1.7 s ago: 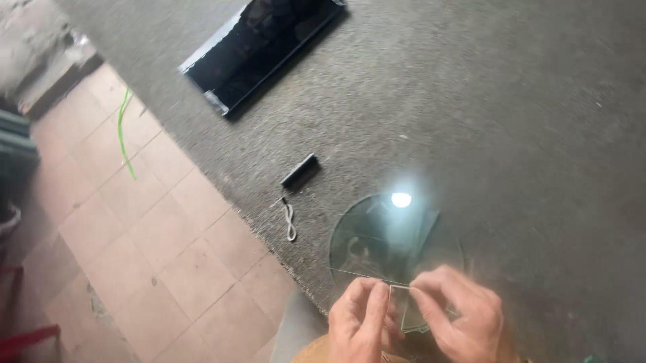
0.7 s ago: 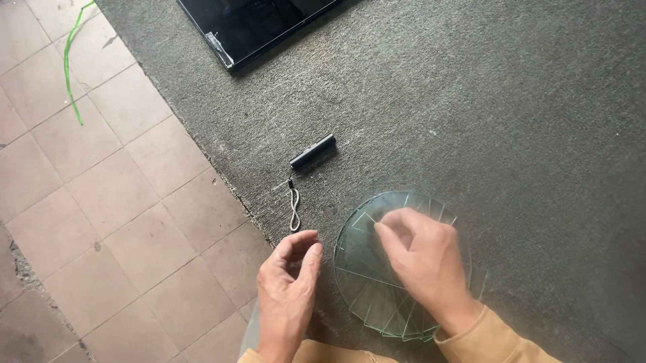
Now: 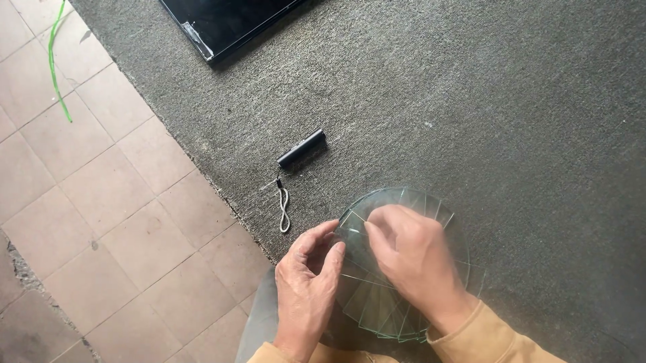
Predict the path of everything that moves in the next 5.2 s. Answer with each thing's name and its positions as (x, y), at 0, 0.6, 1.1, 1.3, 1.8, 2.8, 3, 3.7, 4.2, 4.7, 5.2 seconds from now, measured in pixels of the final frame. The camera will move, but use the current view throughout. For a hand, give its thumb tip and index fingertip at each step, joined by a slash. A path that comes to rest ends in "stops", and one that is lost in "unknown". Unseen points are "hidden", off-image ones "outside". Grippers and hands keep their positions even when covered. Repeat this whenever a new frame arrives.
thin bent L-shaped stick: (356, 214) (356, 215) (357, 215) (357, 215) (357, 213) (500, 217) (512, 276) (519, 281) stops
small black UV flashlight with lanyard: (301, 148) (301, 148) (301, 148) (301, 148) (301, 148) (301, 148) (313, 142) (391, 341) (431, 348) (435, 336) (428, 348)
left hand: (340, 246)/(338, 224) (342, 249)/(342, 225) (343, 249)/(340, 225) (343, 250)/(341, 226) (343, 248)/(342, 226) (309, 184)/(290, 166) (312, 151)/(299, 148) (401, 359)/(390, 345) (317, 159)/(310, 139) (321, 151)/(312, 135) (320, 153)/(313, 136)
right hand: (368, 225)/(372, 230) (367, 226)/(371, 230) (369, 226)/(373, 230) (368, 225)/(372, 231) (368, 225)/(372, 234) (502, 235)/(501, 238) (516, 291)/(513, 292) (370, 347)/(377, 331) (431, 357)/(419, 341) outside/(418, 330) outside/(417, 332)

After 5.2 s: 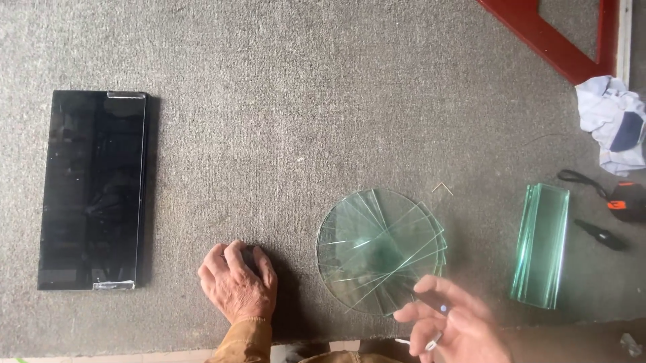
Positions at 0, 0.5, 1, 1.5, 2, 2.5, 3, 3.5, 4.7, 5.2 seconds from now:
thin bent L-shaped stick: (444, 185) (444, 185) (444, 185) (444, 185) (444, 185) (444, 185) (444, 185) (449, 183) hidden (473, 260)
small black UV flashlight with lanyard: (430, 298) (428, 295) (406, 269) (394, 263) (390, 260) (392, 259) (392, 259) (392, 259) (394, 258) (398, 256)
left hand: (258, 250)/(242, 246) (258, 249)/(243, 245) (258, 249)/(243, 246) (257, 248)/(243, 245) (258, 249)/(243, 245) (258, 248)/(243, 245) (257, 267)/(225, 258) (328, 358)/(311, 352) (411, 265)/(399, 250) (425, 267)/(395, 246)
right hand: (440, 315)/(417, 295) (430, 309)/(414, 293) (404, 285)/(406, 260) (394, 274)/(398, 255) (390, 271)/(396, 251) (412, 303)/(436, 249) (505, 250)/(501, 239) (452, 181)/(457, 191) (470, 264)/(462, 256) (475, 257)/(465, 247)

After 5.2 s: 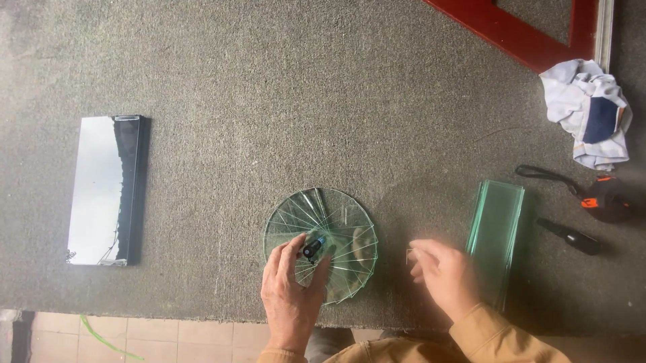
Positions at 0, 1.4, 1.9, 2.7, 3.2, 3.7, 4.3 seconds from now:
thin bent L-shaped stick: (408, 257) (388, 248) (386, 250) (382, 241) stops
left hand: (333, 257)/(307, 237) (314, 259)/(305, 243) (289, 284)/(257, 250) (237, 274)/(211, 269) (239, 273)/(211, 268) (245, 271)/(215, 267) (245, 269)/(216, 265)
right hand: (417, 255)/(410, 245) (406, 252)/(402, 256) (403, 254)/(401, 257) (395, 245)/(394, 248) stops

